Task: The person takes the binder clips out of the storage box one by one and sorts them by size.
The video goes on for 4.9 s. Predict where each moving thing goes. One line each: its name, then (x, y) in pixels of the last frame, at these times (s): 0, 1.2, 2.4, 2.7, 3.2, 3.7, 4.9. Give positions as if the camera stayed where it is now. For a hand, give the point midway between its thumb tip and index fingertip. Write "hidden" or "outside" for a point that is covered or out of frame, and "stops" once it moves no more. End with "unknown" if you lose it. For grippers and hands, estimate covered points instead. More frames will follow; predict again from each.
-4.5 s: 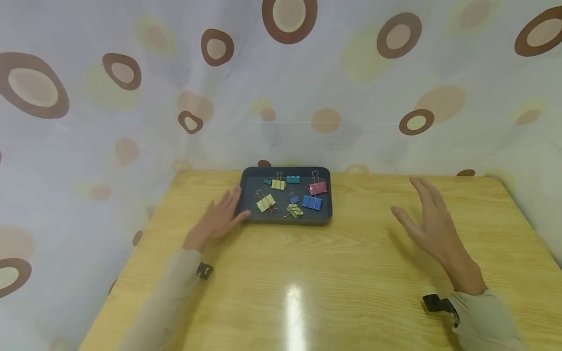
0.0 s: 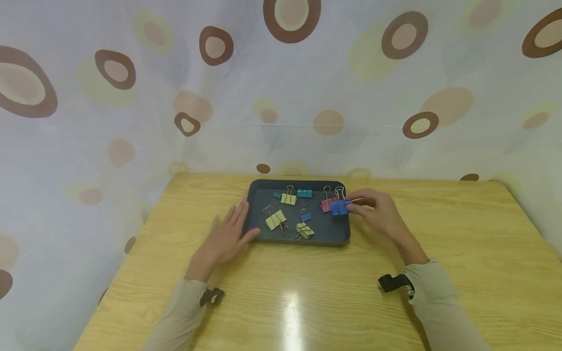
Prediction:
large blue binder clip: (341, 208) (372, 194) (376, 203) stops
right hand: (350, 202) (381, 191) (385, 197) (391, 193) (377, 191) (354, 198) (329, 204)

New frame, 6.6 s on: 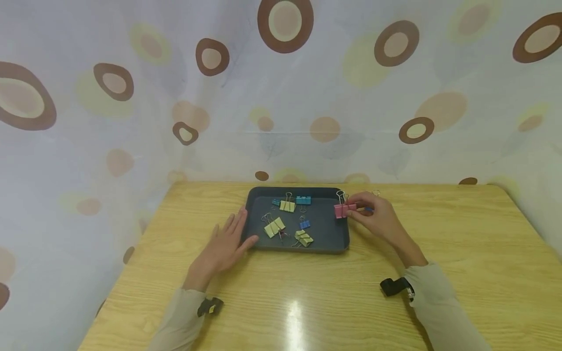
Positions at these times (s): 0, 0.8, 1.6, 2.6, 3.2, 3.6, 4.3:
large pink binder clip: (344, 211) (363, 207) (401, 202) (406, 208) stops
right hand: (350, 207) (370, 204) (406, 199) (410, 204) (410, 204) (416, 200) (387, 197)

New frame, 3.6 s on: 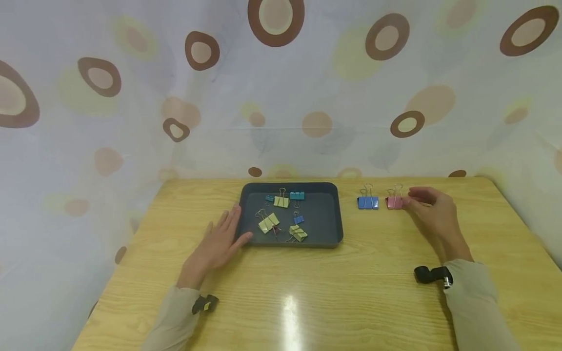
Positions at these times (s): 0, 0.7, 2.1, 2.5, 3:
right hand: (407, 194) (379, 191) (292, 212) (280, 212) (273, 219)

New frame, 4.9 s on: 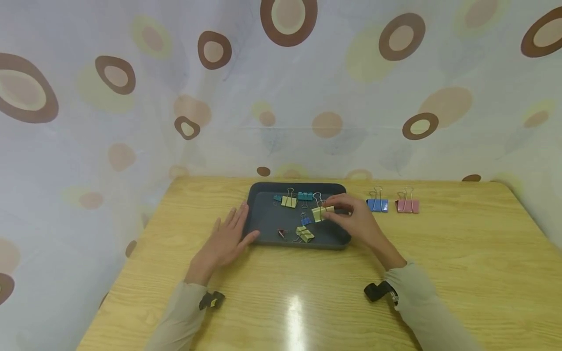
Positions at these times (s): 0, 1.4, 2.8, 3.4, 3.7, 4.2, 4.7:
large yellow binder clip: (322, 213) (397, 193) (439, 203) stops
right hand: (327, 209) (401, 191) (442, 200) (441, 201) (440, 201) (447, 198) (443, 190)

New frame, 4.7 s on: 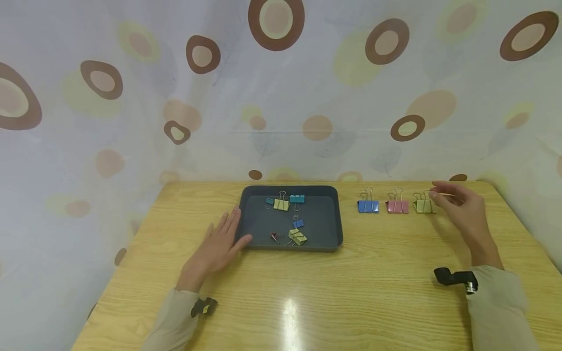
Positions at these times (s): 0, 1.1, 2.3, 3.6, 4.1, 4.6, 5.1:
medium yellow binder clip: (298, 237) (298, 237) (298, 237) (295, 230) (302, 221) (321, 216) (341, 221)
right hand: (431, 190) (358, 201) (306, 233) (299, 230) (305, 221) (324, 216) (344, 219)

